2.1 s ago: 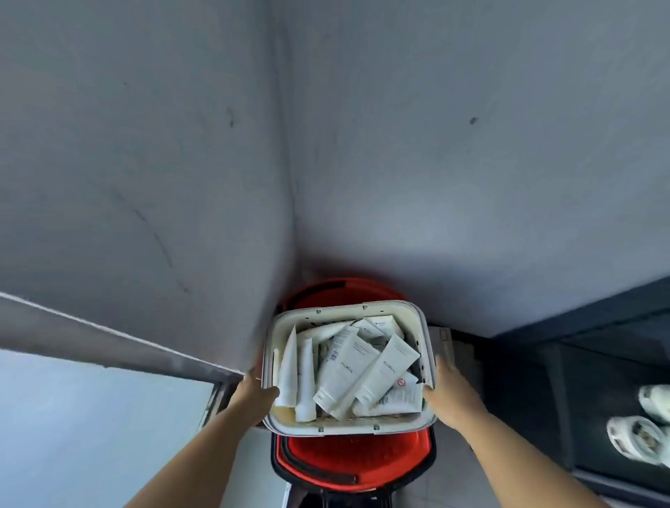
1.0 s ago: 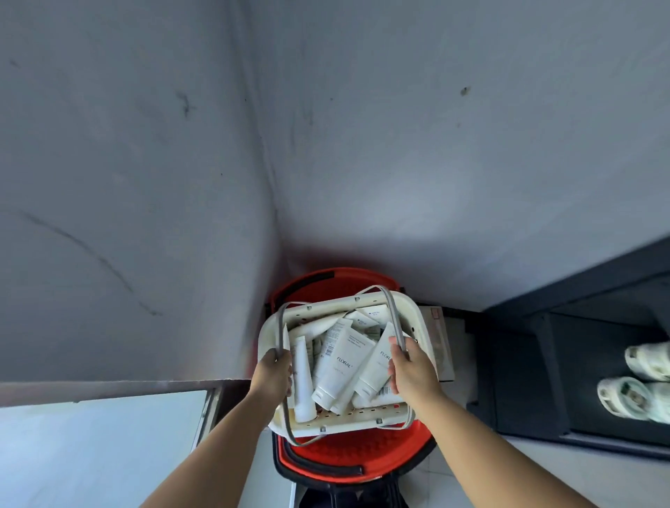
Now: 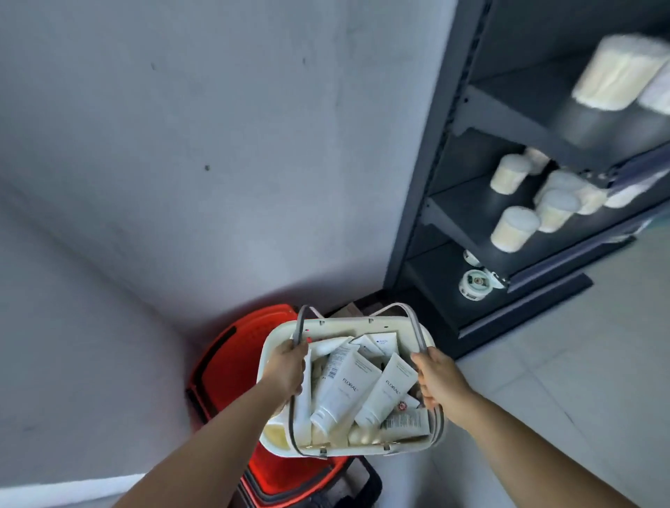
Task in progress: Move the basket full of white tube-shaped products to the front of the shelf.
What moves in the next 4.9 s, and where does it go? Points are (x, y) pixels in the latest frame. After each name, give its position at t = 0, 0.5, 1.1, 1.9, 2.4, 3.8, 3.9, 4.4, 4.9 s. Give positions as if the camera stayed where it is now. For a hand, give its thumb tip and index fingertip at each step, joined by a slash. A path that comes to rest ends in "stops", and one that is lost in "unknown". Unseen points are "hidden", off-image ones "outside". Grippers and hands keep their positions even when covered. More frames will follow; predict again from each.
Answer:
cream plastic basket with gray handles: (349, 385) (542, 429) outside outside outside outside outside outside outside
white FLORAL tube: (345, 392) (541, 435) outside outside outside outside outside outside outside
white FLORAL tube: (385, 392) (582, 449) outside outside outside outside outside outside outside
left hand: (302, 345)/(308, 353) (485, 362)/(496, 378) outside outside outside outside outside outside outside
right hand: (415, 358)/(418, 368) (643, 432)/(644, 439) outside outside outside outside outside outside outside

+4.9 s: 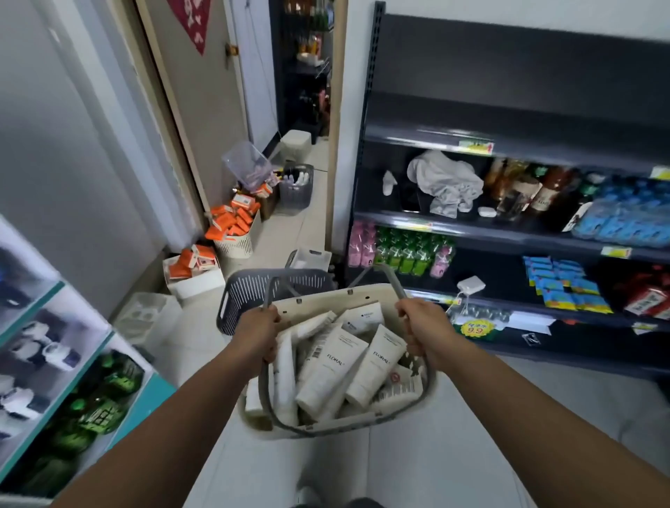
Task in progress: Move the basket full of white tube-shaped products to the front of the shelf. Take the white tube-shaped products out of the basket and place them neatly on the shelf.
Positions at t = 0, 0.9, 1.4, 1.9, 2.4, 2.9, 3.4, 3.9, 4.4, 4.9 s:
cream plastic basket with gray handles: (335, 361) (298, 238) (294, 226) (289, 233) (287, 228) (286, 238) (281, 245) stops
white FLORAL tube: (331, 371) (294, 250) (293, 240) (289, 245) (287, 242) (286, 251) (283, 268) (283, 268) (284, 275) (279, 232)
white FLORAL tube: (376, 366) (309, 239) (298, 227) (294, 231) (292, 230) (291, 238) (287, 251) (287, 251) (286, 259) (294, 219)
left hand: (273, 307)/(281, 319) (230, 250)/(242, 248) (236, 248)/(250, 244) (241, 261)/(254, 256) (235, 254)/(247, 249) (239, 269)/(251, 266) (258, 314)/(246, 333) (283, 269)/(268, 275) (290, 272)/(276, 285) (286, 237)/(268, 240)
right hand: (400, 311)/(404, 315) (298, 201)/(302, 200) (278, 197)/(282, 195) (276, 206)/(281, 208) (274, 202)/(279, 201) (274, 211)/(280, 212) (291, 219)/(289, 217) (287, 245)/(281, 242) (288, 272)/(289, 270) (297, 235)/(291, 222)

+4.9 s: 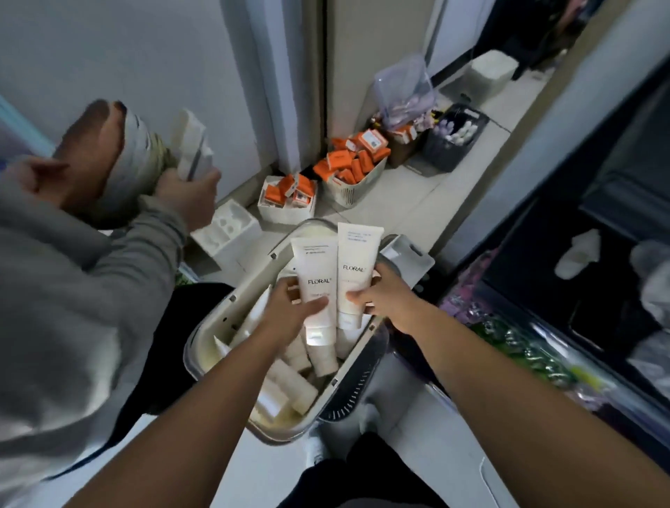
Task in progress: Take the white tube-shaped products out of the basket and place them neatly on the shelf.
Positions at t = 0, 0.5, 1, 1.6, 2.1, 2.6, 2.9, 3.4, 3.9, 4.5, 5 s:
white FLORAL tube: (318, 288) (465, 283) outside outside outside outside outside outside stops
white FLORAL tube: (355, 273) (530, 306) outside outside outside outside outside outside stops
left hand: (326, 300)/(305, 281) (466, 308)/(453, 269) outside outside outside outside outside outside outside/(666, 179) (317, 274)/(298, 236) (271, 331)/(252, 310)
right hand: (347, 300)/(355, 268) (494, 335)/(522, 280) outside outside outside outside outside outside outside (384, 260)/(385, 214) (327, 317)/(327, 300)

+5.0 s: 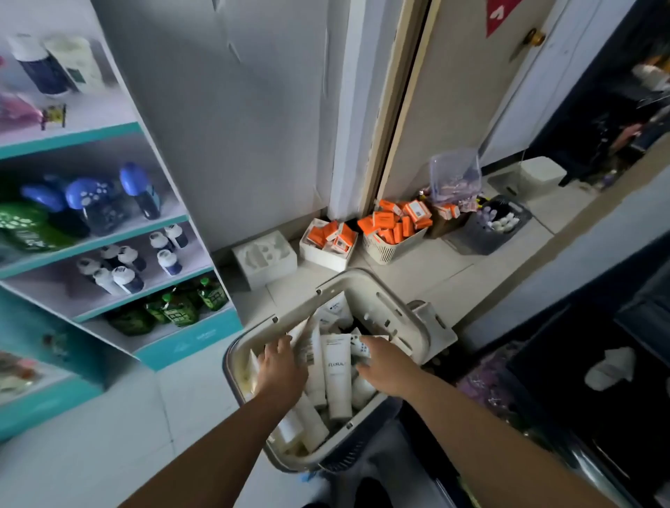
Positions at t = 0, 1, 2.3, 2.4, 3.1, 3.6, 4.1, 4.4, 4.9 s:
white FLORAL tube: (301, 414) (300, 405) (540, 301) (617, 303) outside outside outside outside outside
white FLORAL tube: (337, 374) (339, 371) (601, 317) outside outside outside outside outside outside
left hand: (303, 361)/(290, 337) (292, 369)/(278, 345) (527, 261)/(542, 246) (603, 258)/(624, 242) outside outside outside outside outside
right hand: (357, 362)/(359, 346) (333, 382)/(342, 370) (573, 334)/(587, 297) (650, 344)/(667, 305) outside outside outside outside outside

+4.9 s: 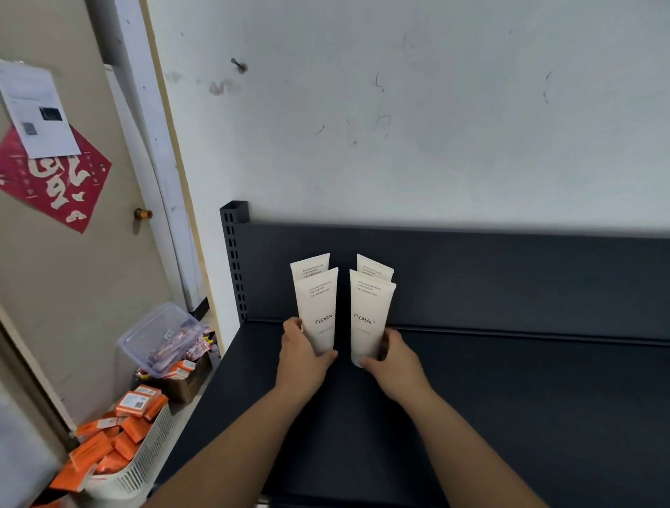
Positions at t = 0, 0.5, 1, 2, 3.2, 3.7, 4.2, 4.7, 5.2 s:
white FLORAL tube: (318, 311) (321, 296) stops
white FLORAL tube: hidden hidden hidden outside outside outside (171, 435) (295, 362) (301, 362)
white FLORAL tube: hidden hidden hidden outside outside outside (242, 411) (374, 354) (383, 345)
left hand: (337, 351)/(305, 321) (219, 416)/(229, 369) outside outside outside outside (196, 433)/(190, 389) (318, 367)/(292, 336) (296, 361)/(260, 341)
right hand: (360, 357)/(374, 332) (290, 417)/(296, 370) outside outside outside outside (239, 416)/(234, 392) (371, 358)/(370, 336) (380, 349)/(379, 327)

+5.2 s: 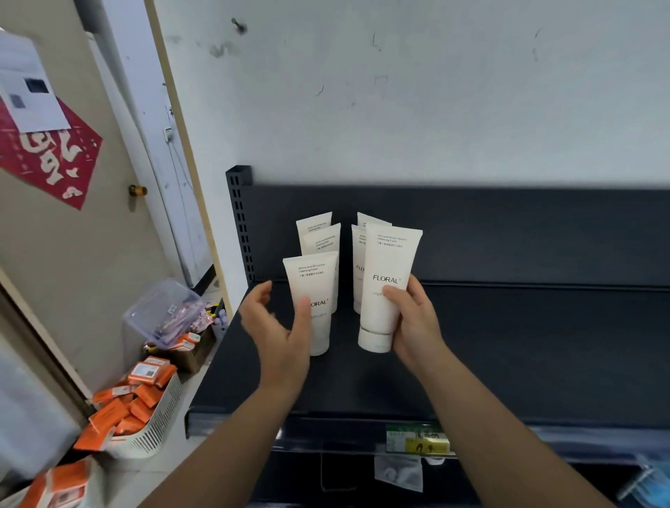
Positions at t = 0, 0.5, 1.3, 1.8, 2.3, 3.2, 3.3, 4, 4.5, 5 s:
white FLORAL tube: (384, 286) (381, 281) (394, 279) (399, 279) (404, 281) (407, 276) (408, 276) (407, 275) (404, 278) (394, 279)
left hand: (308, 300)/(275, 285) (382, 349)/(364, 320) (372, 338)/(368, 328) (378, 338)/(383, 327) (367, 329)/(391, 333) (369, 331)/(388, 328) (380, 341)/(379, 324) (362, 325)/(382, 336) (352, 328)/(358, 320) (356, 321)/(371, 320)
right hand: (382, 290)/(380, 271) (377, 290)/(377, 266) (391, 283)/(388, 265) (397, 283)/(394, 266) (403, 284)/(400, 268) (405, 282)/(403, 264) (405, 282)/(404, 263) (405, 283)/(404, 262) (399, 285)/(403, 264) (391, 285)/(391, 266)

